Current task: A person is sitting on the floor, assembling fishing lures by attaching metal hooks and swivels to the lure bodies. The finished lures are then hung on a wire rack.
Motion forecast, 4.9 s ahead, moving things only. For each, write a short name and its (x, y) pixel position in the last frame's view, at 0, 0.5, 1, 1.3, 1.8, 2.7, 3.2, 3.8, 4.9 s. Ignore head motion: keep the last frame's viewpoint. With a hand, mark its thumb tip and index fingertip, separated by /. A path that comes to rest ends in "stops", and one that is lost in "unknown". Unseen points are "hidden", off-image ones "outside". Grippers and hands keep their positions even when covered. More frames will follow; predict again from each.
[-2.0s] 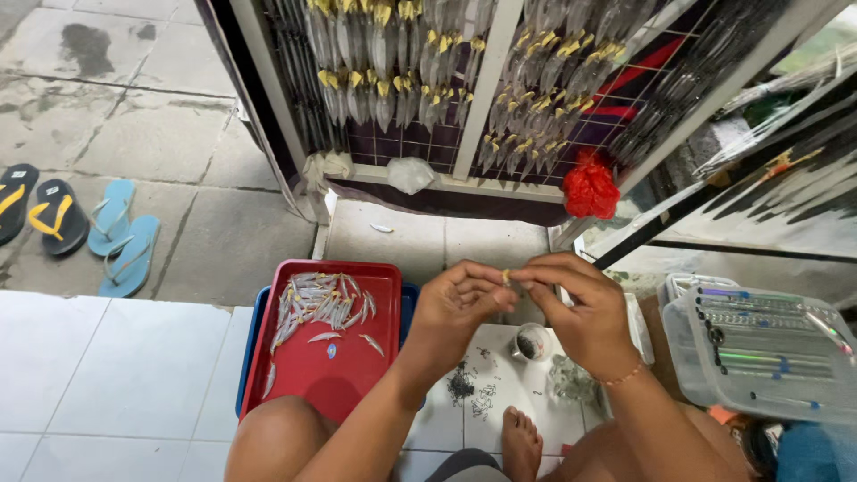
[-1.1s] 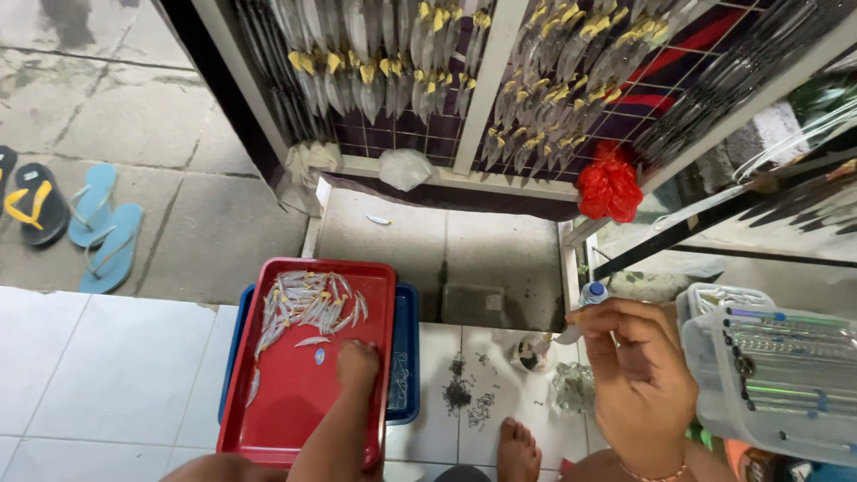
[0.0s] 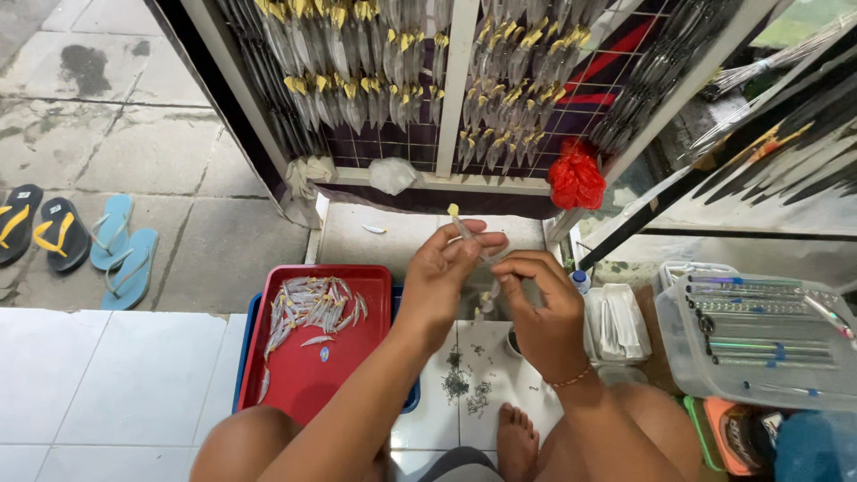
chain of linked clear lures with yellow tips: (490, 295) (455, 304) hidden hidden hidden hidden hidden hidden hidden
clear lure body with yellow tip: (462, 228) (420, 254) (390, 248) (368, 236) (367, 226) (368, 225) (370, 226) (376, 226) (381, 230)
left hand: (476, 245)/(483, 225) (439, 267)/(451, 248) (423, 268)/(427, 234) (400, 260)/(403, 230) (389, 256)/(390, 228) (391, 255)/(393, 230) (392, 256)/(394, 231) (396, 258)/(395, 233) (397, 258)/(401, 237)
right hand: (503, 266)/(495, 270) (469, 287)/(466, 293) (464, 299)/(465, 303) (460, 389)/(456, 376) (485, 369)/(475, 369) (502, 373)/(495, 367) (503, 379)/(495, 369) (493, 376)/(492, 369) (483, 363)/(482, 361)

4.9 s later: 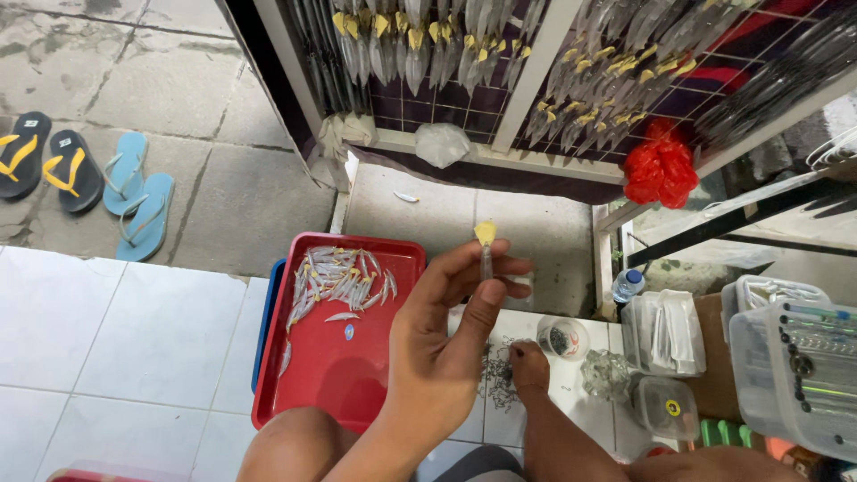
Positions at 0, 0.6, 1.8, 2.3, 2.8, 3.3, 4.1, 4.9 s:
chain of linked clear lures with yellow tips: hidden (459, 323) (545, 327) (552, 261) (561, 183) hidden hidden hidden
clear lure body with yellow tip: (486, 250) (493, 248) (585, 274) (623, 236) hidden hidden outside hidden
left hand: (495, 285)/(496, 251) (503, 283)/(505, 246) (575, 287)/(584, 255) (618, 249)/(615, 236) outside outside outside (347, 320)/(319, 302)
right hand: (511, 348)/(509, 346) (508, 338)/(512, 339) (612, 273)/(609, 266) (639, 238)/(655, 217) (623, 247)/(618, 227) (555, 256)/(537, 229) (555, 263)/(538, 237) (572, 301)/(561, 266)

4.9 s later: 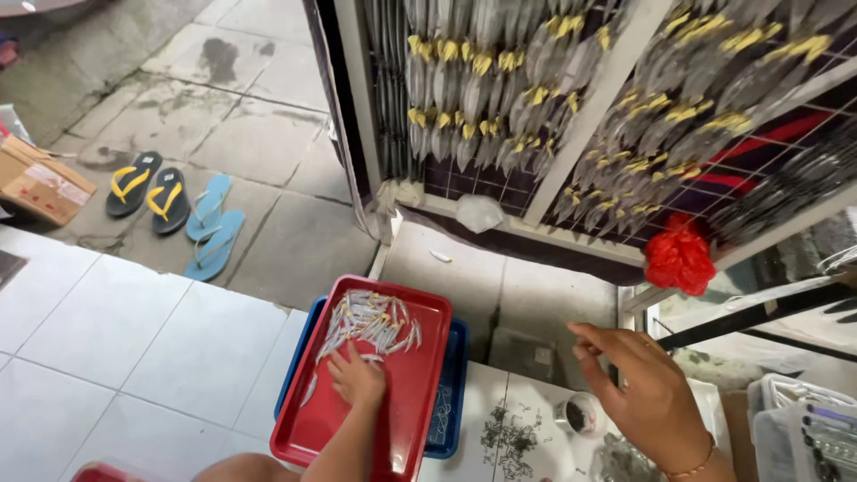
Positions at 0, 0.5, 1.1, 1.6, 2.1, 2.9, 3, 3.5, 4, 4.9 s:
pile of clear lure bodies: (368, 321) (368, 313) (386, 361) stops
clear lure body with yellow tip: hidden hidden hidden hidden hidden (503, 318) (482, 300) (484, 310) (485, 319) (530, 326)
left hand: (372, 363)/(349, 342) (400, 326)/(374, 298) (415, 390)/(392, 361) (366, 401)/(355, 399) (382, 340)/(372, 335) (495, 293)/(536, 318) (494, 292)/(527, 282) (479, 303)/(483, 340) (481, 306)/(498, 309) (527, 318)/(537, 319)
right hand: (581, 359)/(572, 326) (560, 391)/(545, 355) (556, 400)/(545, 369) (563, 398)/(550, 370) (568, 389)/(560, 375) (509, 413)/(501, 408) (503, 404)/(499, 404) (511, 415)/(504, 412) (511, 417)/(505, 413) (551, 293)/(561, 280)

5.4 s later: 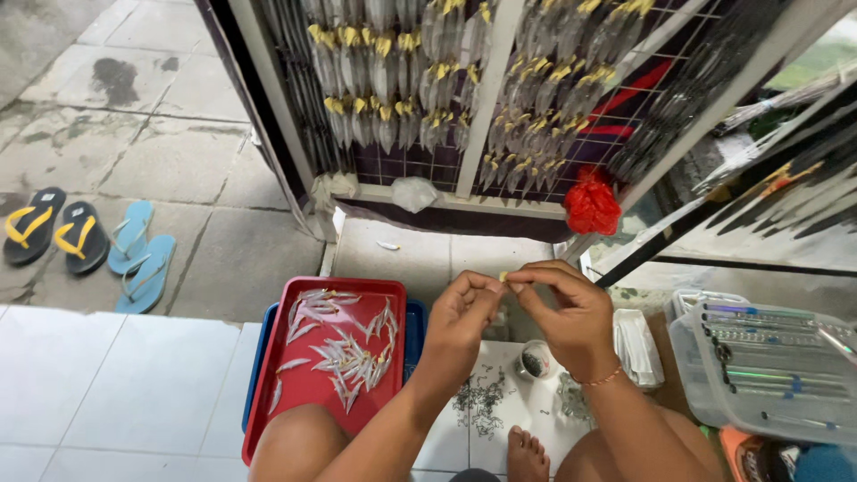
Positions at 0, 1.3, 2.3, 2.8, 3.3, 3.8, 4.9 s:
clear lure body with yellow tip: (501, 285) (538, 292) (495, 304) (450, 293) hidden hidden hidden
clear lure body with yellow tip: hidden hidden (452, 279) (440, 256) (421, 250) (432, 256) (486, 300)
left hand: (496, 288)/(504, 291) (375, 308)/(380, 305) (458, 267)/(458, 264) (442, 249)/(453, 255) (417, 251)/(441, 258) (427, 258)/(450, 262) (477, 292)/(491, 307)
right hand: (511, 285)/(511, 279) (547, 276)/(531, 268) (498, 294)/(506, 282) (467, 303)/(465, 296) (487, 383)/(487, 391) (474, 283)/(468, 278) (497, 289)/(490, 290)

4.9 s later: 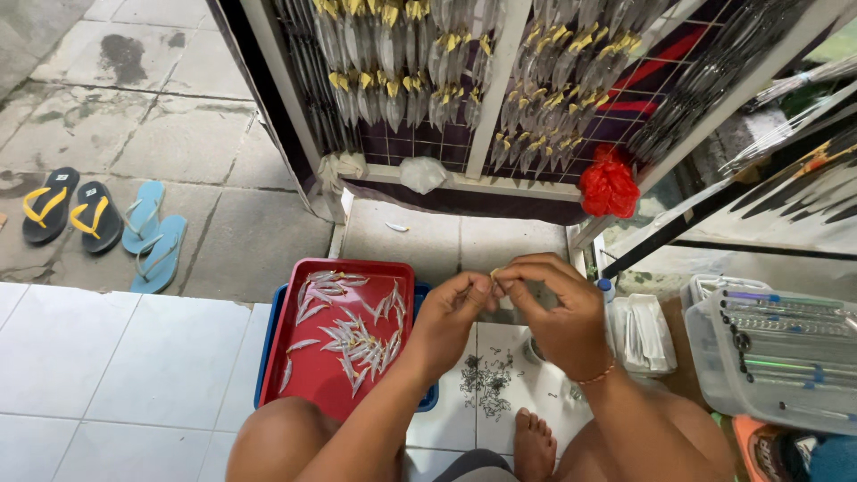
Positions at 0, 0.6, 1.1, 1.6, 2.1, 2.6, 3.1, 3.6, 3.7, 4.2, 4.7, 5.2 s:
clear lure body with yellow tip: hidden (533, 296) (543, 286) (534, 304) (500, 318) (488, 313) hidden hidden hidden hidden hidden hidden
clear lure body with yellow tip: (497, 285) (554, 280) (563, 273) (545, 285) (511, 299) (499, 295) hidden hidden hidden hidden hidden hidden
clear lure body with yellow tip: hidden hidden hidden (435, 264) (483, 270) (471, 257) (467, 250) (429, 242) (433, 243) (458, 250) (498, 268) (518, 279)
left hand: (488, 277)/(502, 292) (381, 347)/(382, 345) (378, 351)/(373, 351) (420, 258)/(419, 256) (482, 261)/(473, 260) (475, 256)/(478, 250) (473, 271)/(469, 256) (440, 261)/(434, 253) (442, 261)/(436, 253) (464, 268)/(458, 254) (507, 276)/(492, 258) (522, 293)/(510, 269)
right hand: (509, 274)/(501, 275) (578, 268)/(571, 265) (582, 259)/(570, 258) (552, 266)/(544, 264) (526, 283)/(524, 279) (516, 281)/(519, 272) (484, 304)/(492, 324) (495, 352)/(496, 355) (490, 359)/(497, 357) (488, 263)/(496, 264) (507, 266)/(501, 255) (538, 273)/(526, 274)

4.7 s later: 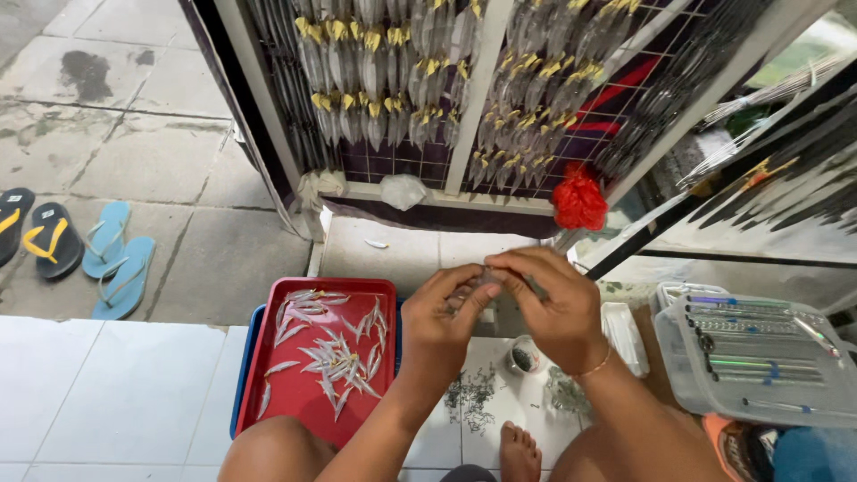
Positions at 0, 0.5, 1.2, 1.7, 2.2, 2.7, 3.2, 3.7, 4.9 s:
clear lure body with yellow tip: hidden hidden (540, 299) (537, 297) (509, 315) hidden hidden hidden hidden
clear lure body with yellow tip: (487, 274) (507, 285) (567, 272) (553, 280) (517, 301) (485, 306) hidden hidden hidden
clear lure body with yellow tip: hidden hidden hidden hidden (466, 269) (451, 266) (437, 252) (427, 249) (452, 254)
left hand: (496, 283)/(481, 265) (510, 299)/(498, 276) (355, 379)/(350, 385) (387, 307)/(376, 294) (478, 277)/(475, 261) (470, 274)/(463, 263) (450, 271)/(445, 248) (439, 267)/(431, 248) (463, 270)/(456, 252)
right hand: (496, 272)/(490, 262) (525, 278)/(515, 279) (585, 266)/(573, 270) (571, 271)/(550, 265) (531, 292)/(521, 290) (494, 305)/(498, 291) (487, 363)/(486, 356) (474, 383)/(478, 389) (477, 247)/(476, 240)

